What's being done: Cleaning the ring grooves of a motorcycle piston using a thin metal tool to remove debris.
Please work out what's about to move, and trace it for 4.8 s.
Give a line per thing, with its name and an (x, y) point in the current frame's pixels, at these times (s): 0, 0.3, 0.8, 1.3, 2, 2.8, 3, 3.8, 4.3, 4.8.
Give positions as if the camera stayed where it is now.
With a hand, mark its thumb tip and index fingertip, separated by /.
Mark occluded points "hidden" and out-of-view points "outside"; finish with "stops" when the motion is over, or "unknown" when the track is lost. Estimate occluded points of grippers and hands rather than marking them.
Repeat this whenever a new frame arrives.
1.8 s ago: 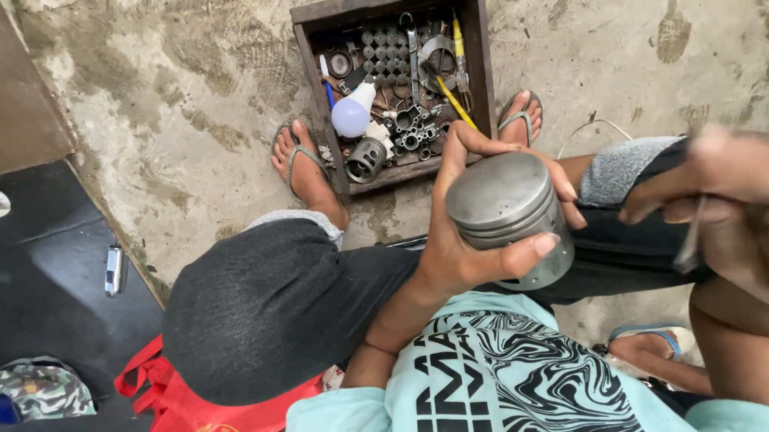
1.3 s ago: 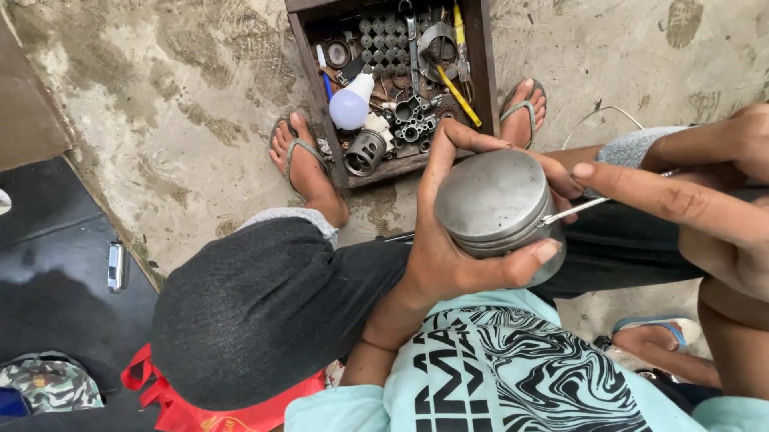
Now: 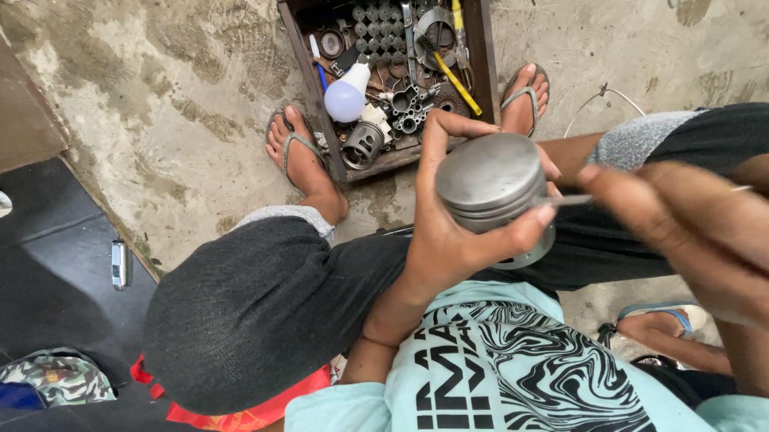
gray metal piston: (496, 198) (504, 187) (505, 206) (534, 215) (535, 226) (536, 211) (534, 212) (529, 217) (521, 230) (516, 228)
thin metal rod tool: (625, 194) (583, 188) (618, 188) (680, 217) (676, 243) (665, 244) (657, 249) (680, 220) stops
left hand: (543, 219)/(491, 137) (549, 214)/(493, 124) (533, 220)/(503, 137) (587, 263)/(515, 150) (579, 321)/(509, 163) (566, 249)/(503, 155) (563, 265)/(499, 164) (556, 247)/(499, 169) (549, 257)/(496, 186) (542, 251)/(483, 183)
right hand: (631, 209)/(590, 177) (609, 244)/(553, 171) (644, 202)/(614, 178) (731, 178)/(689, 178) (682, 261)/(738, 225) (599, 238)/(686, 239) (595, 243)/(667, 268) (618, 207)/(678, 217) (598, 209)/(659, 243) (591, 212)/(657, 235)

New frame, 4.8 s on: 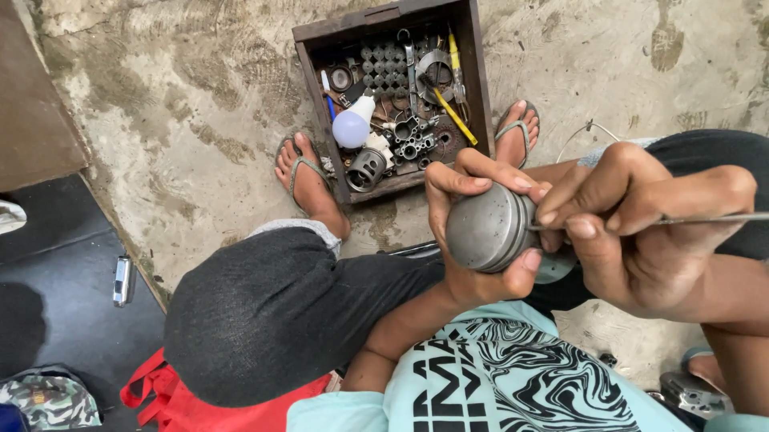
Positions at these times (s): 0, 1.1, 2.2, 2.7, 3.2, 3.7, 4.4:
left hand: (533, 251)/(478, 191) (531, 261)/(478, 192) (530, 241)/(486, 180) (525, 239)/(482, 179) (529, 237)/(483, 175) (528, 235)/(481, 174) (535, 248)/(483, 169)
right hand: (576, 217)/(634, 236) (574, 223)/(633, 250) (562, 223)/(627, 248) (562, 222)/(617, 244) (559, 227)/(615, 238) (551, 225)/(613, 246) (548, 219)/(595, 232)

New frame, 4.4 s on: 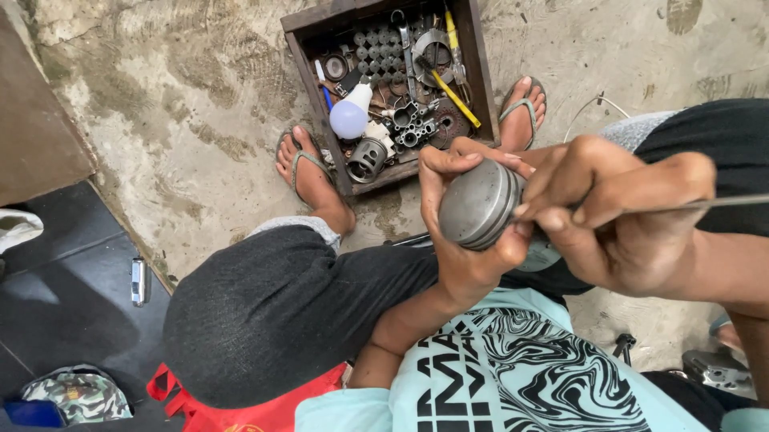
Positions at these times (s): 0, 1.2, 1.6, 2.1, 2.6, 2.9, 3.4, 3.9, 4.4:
gray metal piston: (495, 214) (521, 240) (513, 234) (508, 232) (506, 229) (508, 230) stops
thin metal rod tool: (643, 209) (633, 214) (625, 203) (604, 213) (605, 199) (610, 187) (614, 210) (619, 203) (619, 214)
left hand: (523, 248)/(472, 164) (518, 261)/(494, 179) (517, 247)/(494, 173) (509, 239)/(491, 173) (506, 236)/(486, 173) (505, 236)/(486, 175) (503, 235)/(492, 177) (513, 239)/(487, 181) (515, 239)/(489, 181)
right hand: (540, 215)/(590, 228) (590, 210)/(626, 188) (579, 197)/(591, 191) (550, 217)/(634, 206) (554, 198)/(634, 197) (553, 196)/(621, 189) (548, 217)/(609, 237) (564, 213)/(631, 222) (564, 228)/(623, 238)

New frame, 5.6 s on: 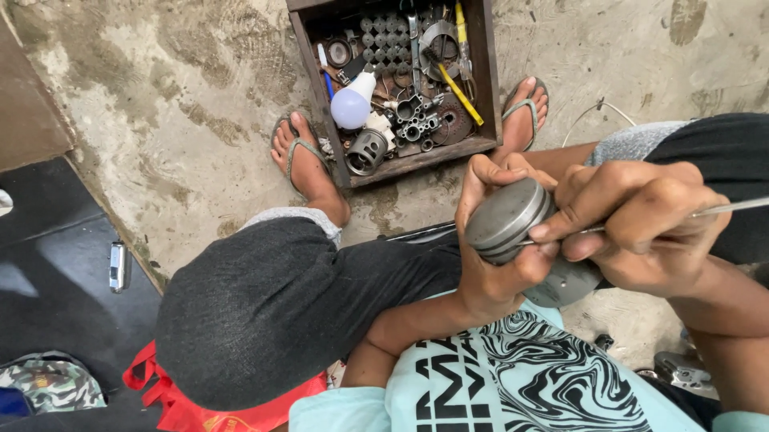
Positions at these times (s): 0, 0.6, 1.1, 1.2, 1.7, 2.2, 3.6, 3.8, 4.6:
gray metal piston: (529, 239) (556, 247) (544, 243) (543, 249) (534, 249) (532, 243) (528, 250) (529, 251) (513, 240)
thin metal rod tool: (643, 222) (668, 209) (669, 192) (670, 202) (656, 217) (655, 216) (653, 224) (654, 223) (655, 204)
left hand: (543, 253)/(513, 185) (588, 312)/(511, 147) (596, 300)/(542, 184) (585, 284)/(542, 180) (571, 271)/(534, 186) (570, 267)/(531, 182) (557, 271)/(525, 186) (559, 268)/(525, 186) (543, 253)/(503, 179)
right hand: (572, 246)/(626, 250) (659, 205)/(710, 219) (645, 201)/(702, 178) (650, 212)/(703, 186) (628, 236)/(681, 209) (612, 219)/(659, 201) (612, 241)/(658, 211) (609, 235)/(649, 212) (591, 208)/(667, 183)

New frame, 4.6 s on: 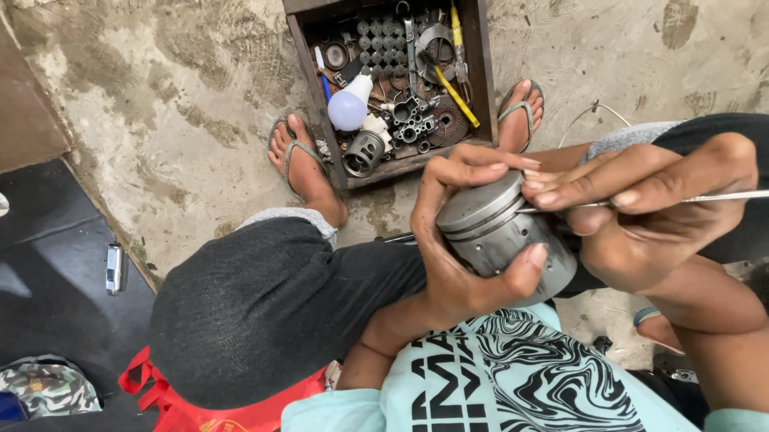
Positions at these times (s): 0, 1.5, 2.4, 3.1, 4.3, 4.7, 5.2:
gray metal piston: (506, 238) (494, 208) (526, 229) (529, 240) (520, 231) stops
thin metal rod tool: (643, 202) (620, 205) (649, 164) (639, 197) (648, 163) (648, 164) (649, 170)
left hand: (535, 250)/(496, 178) (564, 222)/(494, 158) (611, 283)/(493, 155) (597, 282)/(504, 166) (600, 274)/(473, 173) (594, 279)/(468, 179) (593, 285)/(470, 184)
right hand: (582, 207)/(653, 180) (552, 202)/(609, 189) (631, 166)/(664, 143) (606, 201)/(653, 176) (624, 166)/(669, 140) (629, 180)/(668, 143) (646, 183)/(671, 149)

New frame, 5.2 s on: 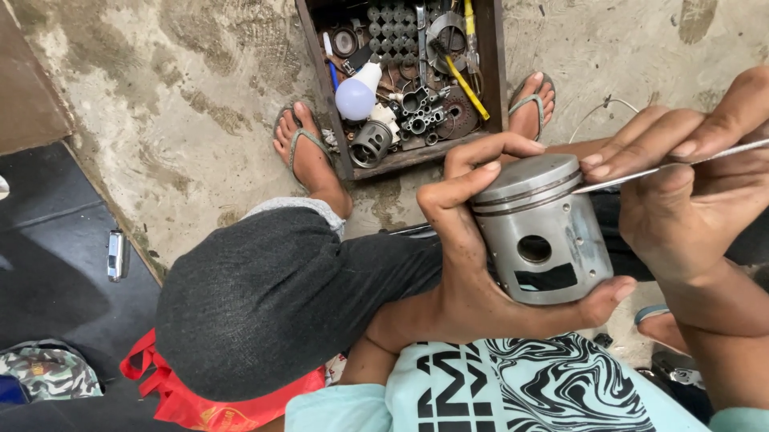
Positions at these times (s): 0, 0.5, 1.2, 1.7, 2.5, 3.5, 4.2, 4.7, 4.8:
gray metal piston: (540, 229) (556, 215) (557, 224) (546, 206) (548, 211) (543, 215) (554, 204) (561, 219) (556, 219)
thin metal rod tool: (673, 166) (680, 149) (676, 183) (662, 203) (670, 205) (671, 230) (692, 199) (687, 191) (686, 191)
left hand: (615, 282)/(493, 174) (612, 290)/(509, 154) (624, 256)/(554, 154) (600, 219)/(549, 136) (610, 227)/(547, 140) (610, 235)/(562, 153) (620, 245)/(520, 131) (629, 272)/(542, 145) (622, 270)/(539, 140)
right hand: (670, 178)/(697, 144) (685, 147)/(715, 124) (647, 191)/(694, 159) (589, 196)/(646, 197) (596, 199)/(671, 190) (578, 230)/(611, 242) (682, 193)/(679, 184) (666, 185)/(711, 168) (662, 186)/(712, 165)

